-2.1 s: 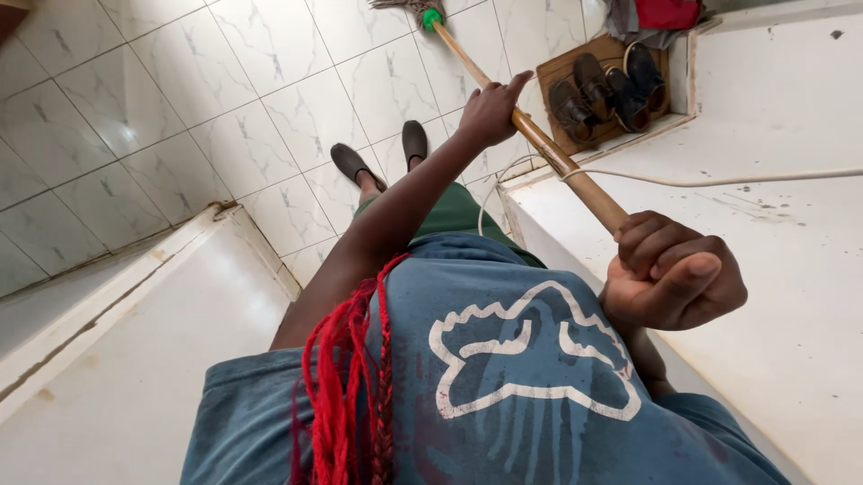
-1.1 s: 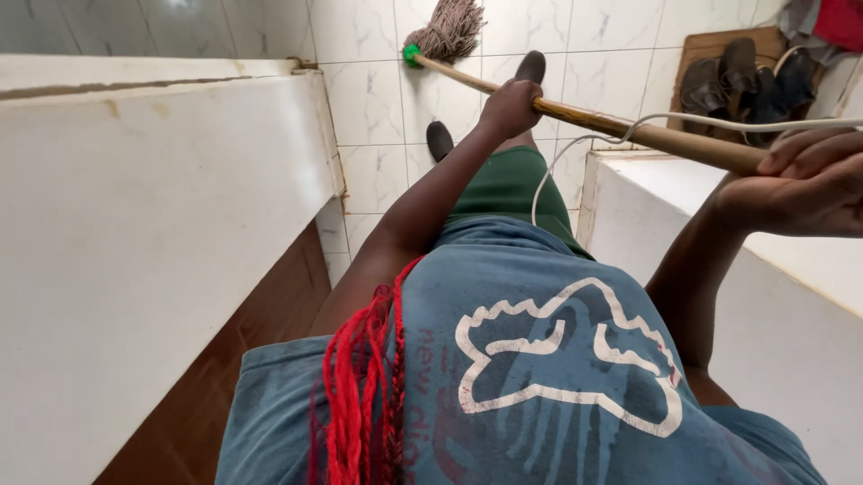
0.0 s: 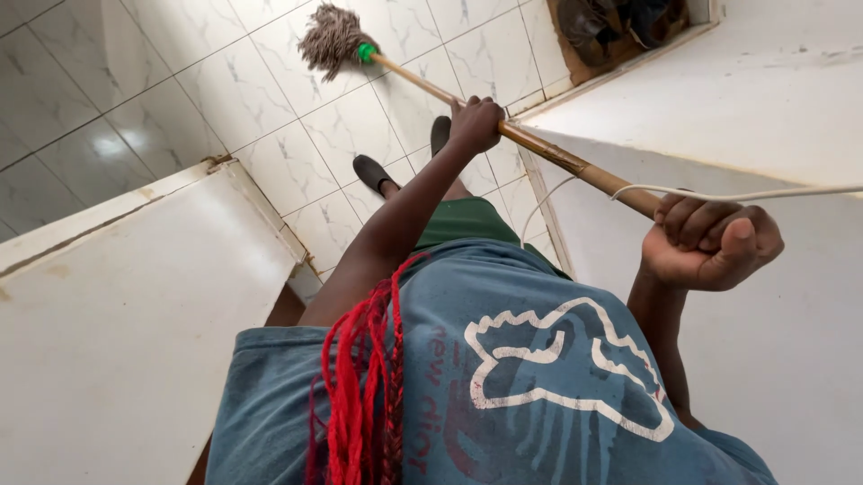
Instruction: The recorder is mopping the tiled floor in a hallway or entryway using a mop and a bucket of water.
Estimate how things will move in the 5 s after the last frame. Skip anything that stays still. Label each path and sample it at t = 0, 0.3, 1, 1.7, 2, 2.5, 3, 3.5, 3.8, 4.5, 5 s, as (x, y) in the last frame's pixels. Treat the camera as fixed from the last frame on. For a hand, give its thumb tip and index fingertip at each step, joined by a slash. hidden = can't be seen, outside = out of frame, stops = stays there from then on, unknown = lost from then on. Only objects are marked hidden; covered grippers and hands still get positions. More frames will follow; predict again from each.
wooden-handled string mop: (503, 128) (537, 121) (454, 95) (271, 128) (264, 153) (342, 188) (340, 173) (374, 198) (416, 182) (415, 199) (556, 159)
left hand: (495, 127)/(501, 124) (529, 121)/(535, 114) (458, 93)/(465, 89) (300, 102)/(305, 103) (289, 127)/(296, 125) (363, 177)/(362, 168) (357, 154)/(353, 153) (420, 158)/(427, 153) (440, 163)/(445, 152) (420, 179)/(420, 176) (536, 139)/(539, 135)
right hand: (742, 220)/(718, 250) (725, 233)/(692, 266) (748, 82)/(705, 115) (314, 19)/(354, 35) outside/(277, 17) outside outside/(541, 15) (424, 314)/(473, 339) (594, 241)/(587, 258) (608, 176)/(620, 198) (809, 261)/(796, 281)

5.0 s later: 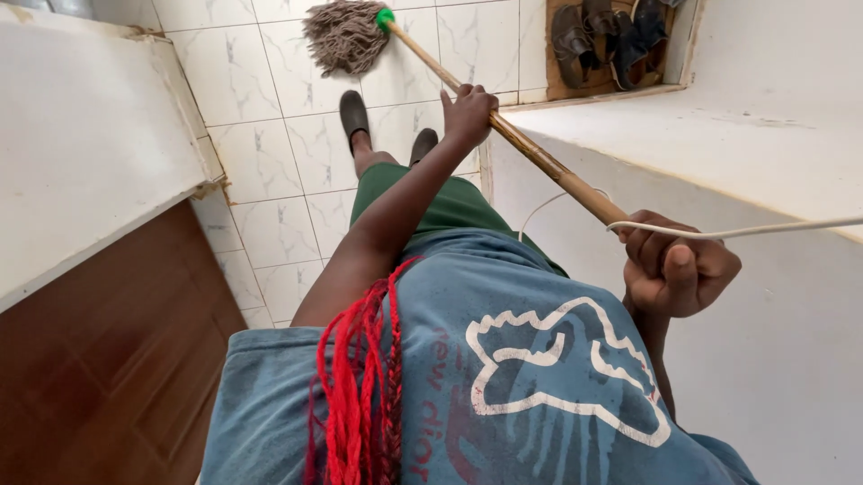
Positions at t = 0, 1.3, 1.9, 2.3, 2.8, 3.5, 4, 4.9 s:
wooden-handled string mop: (494, 120) (464, 177) (379, 192) (489, 205) (422, 155) (287, 185) (394, 193) (545, 167)
left hand: (488, 116)/(492, 113) (452, 175)/(461, 180) (390, 181)/(395, 181) (475, 201)/(478, 206) (430, 137)/(436, 142) (311, 163)/(313, 163) (412, 176)/(415, 173) (537, 160)/(543, 156)

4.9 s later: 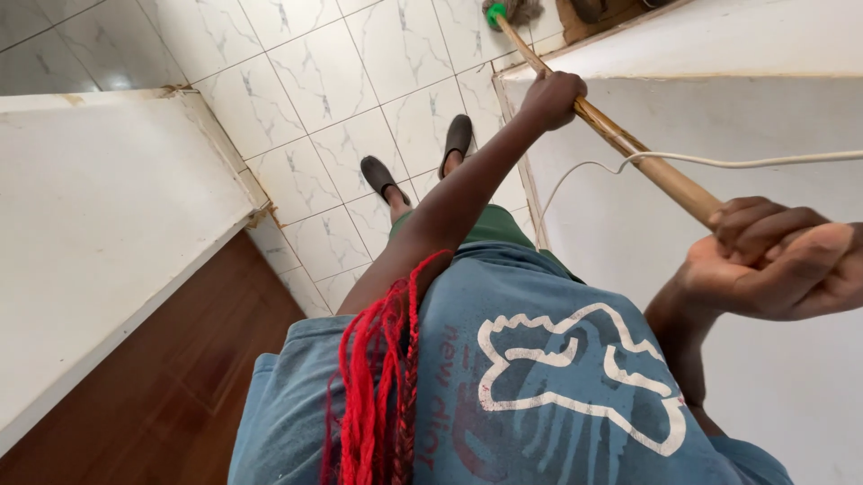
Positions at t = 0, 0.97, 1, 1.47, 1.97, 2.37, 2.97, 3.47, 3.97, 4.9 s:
wooden-handled string mop: (581, 106) (469, 157) (460, 159) (410, 198) (480, 169) (375, 167) (275, 201) (298, 261) (400, 246) (523, 238)
left hand: (573, 105)/(579, 99) (466, 151)/(473, 151) (458, 153)/(465, 153) (423, 184)/(425, 183) (480, 164)/(483, 165) (391, 145)/(399, 139) (304, 169)/(306, 168) (327, 222)/(332, 221) (421, 207)/(423, 206) (525, 212)/(531, 210)
right hand: (838, 229)/(782, 255) (794, 178)/(738, 187) (794, 178)/(738, 187) (668, 233)/(657, 261) (801, 279)/(742, 276) (620, 174)/(605, 204) (323, 122)/(347, 139) (275, 190)/(313, 202) (560, 256)/(577, 266) (834, 367)/(769, 346)

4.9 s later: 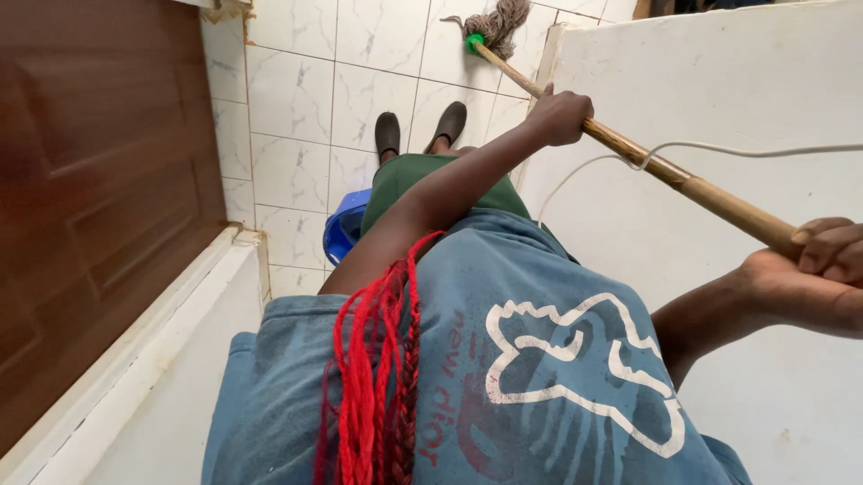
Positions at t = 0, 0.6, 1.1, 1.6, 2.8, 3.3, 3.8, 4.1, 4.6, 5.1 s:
wooden-handled string mop: (588, 127) (468, 144) (463, 174) (594, 174) (552, 244) (595, 228) (565, 156) (522, 106) (413, 49) (347, 79)
left hand: (578, 122)/(584, 123) (467, 136)/(470, 141) (459, 164)/(459, 165) (573, 162)/(577, 164) (540, 242)/(541, 241) (584, 219)/(585, 222) (554, 140)/(556, 145) (519, 85)/(518, 95) (420, 30)/(428, 35) (368, 61)/(372, 61)
right hand: outside/(838, 290) (741, 258)/(698, 266) (679, 285)/(666, 310) (764, 377)/(736, 398) unknown

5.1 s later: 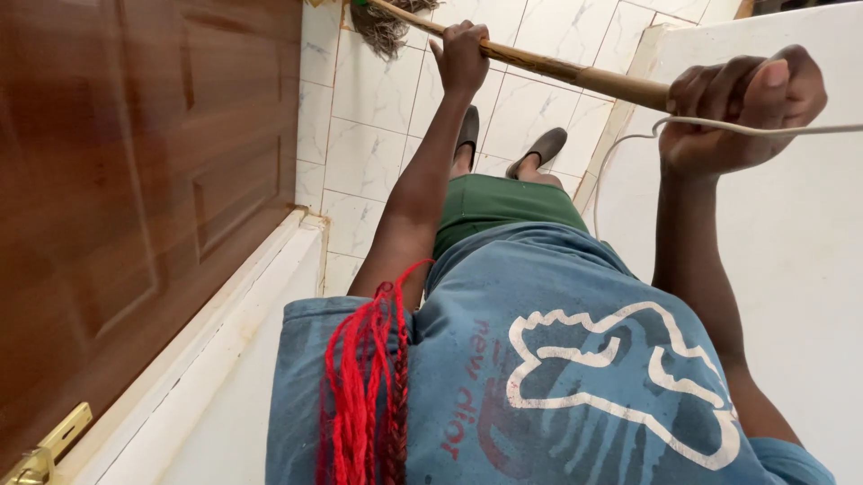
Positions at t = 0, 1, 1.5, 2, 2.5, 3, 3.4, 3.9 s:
wooden-handled string mop: (487, 48) (531, 177) (632, 212) (652, 259) (579, 246) (519, 265) (617, 302) (612, 328)
left hand: (480, 45)/(484, 45) (515, 165)/(522, 163) (607, 184)/(612, 182) (632, 230)/(635, 229) (572, 242)/(583, 241) (504, 232)/(508, 229) (596, 265)/(602, 264) (595, 298)/(597, 301)
right hand: (782, 76)/(758, 100) (809, 212)/(806, 242) outside/(862, 393) (856, 446)/(813, 449) unknown

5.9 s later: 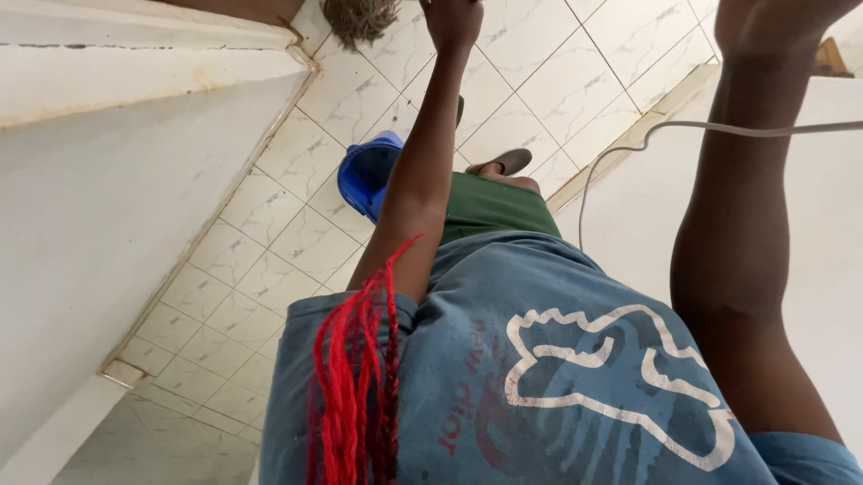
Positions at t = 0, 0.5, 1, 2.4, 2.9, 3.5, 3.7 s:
wooden-handled string mop: hidden (520, 106) (539, 16) (540, 71) (569, 131) (493, 63) (456, 95)

